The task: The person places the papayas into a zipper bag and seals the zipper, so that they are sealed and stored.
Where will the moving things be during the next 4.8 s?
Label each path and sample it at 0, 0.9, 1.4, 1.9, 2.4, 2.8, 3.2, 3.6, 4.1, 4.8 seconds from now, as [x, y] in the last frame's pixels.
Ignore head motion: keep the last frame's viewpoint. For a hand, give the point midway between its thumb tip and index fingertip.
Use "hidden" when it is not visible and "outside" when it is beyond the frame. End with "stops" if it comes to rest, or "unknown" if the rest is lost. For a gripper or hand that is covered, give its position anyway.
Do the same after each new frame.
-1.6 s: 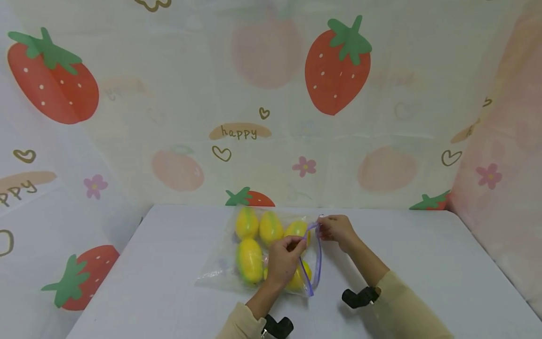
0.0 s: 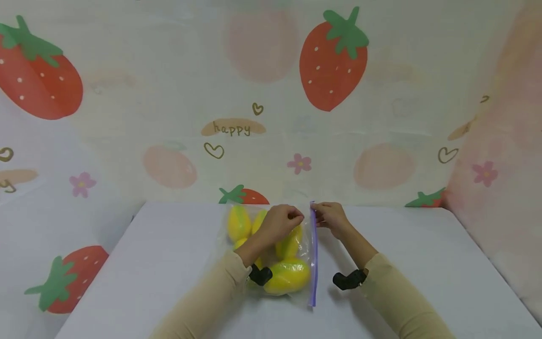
left hand: [298, 216] [301, 198] [302, 201] [304, 203] [306, 204] [307, 205] [303, 202] [302, 200] stops

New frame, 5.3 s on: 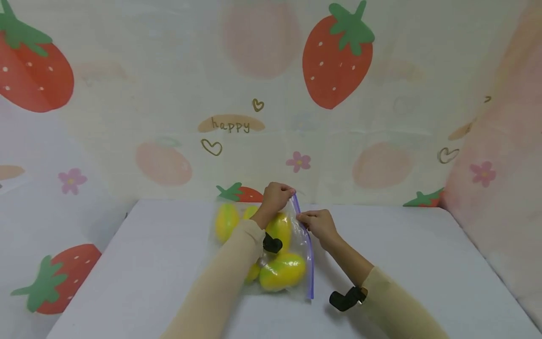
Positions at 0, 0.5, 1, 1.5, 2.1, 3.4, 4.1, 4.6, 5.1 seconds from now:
right hand: [294, 212] [295, 214] [295, 235] [301, 249] [303, 250] [304, 244] [305, 253] [300, 249] [304, 246]

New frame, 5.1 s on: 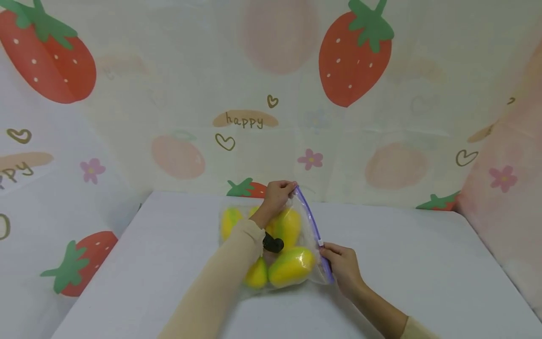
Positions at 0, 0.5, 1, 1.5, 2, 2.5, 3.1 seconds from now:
left hand: [292, 185] [293, 185] [295, 181] [300, 184] [303, 189] [305, 191] [309, 196]
right hand: [313, 244] [312, 242] [312, 239] [318, 277] [318, 282] [319, 285] [321, 289]

